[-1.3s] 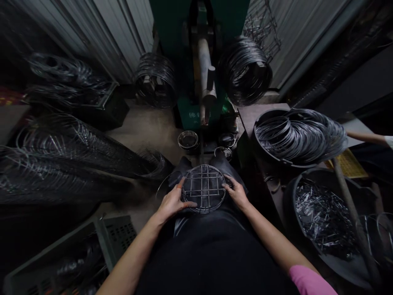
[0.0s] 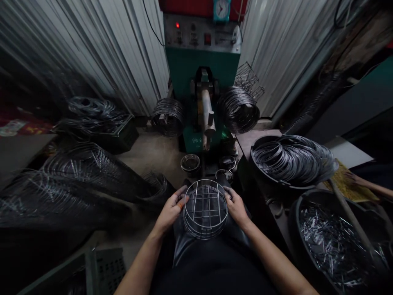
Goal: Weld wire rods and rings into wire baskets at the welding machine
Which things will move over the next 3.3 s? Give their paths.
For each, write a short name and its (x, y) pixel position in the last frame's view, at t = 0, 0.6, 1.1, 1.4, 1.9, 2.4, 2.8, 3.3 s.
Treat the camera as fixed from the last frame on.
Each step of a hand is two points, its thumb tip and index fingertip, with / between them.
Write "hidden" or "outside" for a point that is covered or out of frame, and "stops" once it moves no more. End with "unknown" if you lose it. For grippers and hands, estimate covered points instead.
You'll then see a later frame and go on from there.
stack of round wire grids: (205, 210) (204, 210) (204, 209) (204, 210) (205, 211) (208, 211) (211, 212) (210, 218)
left hand: (188, 196)/(187, 187) (189, 203)/(188, 195) (189, 204)/(188, 195) (195, 221)/(187, 195) (195, 210)/(186, 189) unknown
right hand: (225, 192)/(221, 188) (222, 197)/(217, 189) (223, 200)/(219, 193) (223, 201)/(222, 191) (231, 193)/(230, 192) (283, 207)/(279, 202) (300, 210)/(299, 212) (295, 208)/(298, 209)

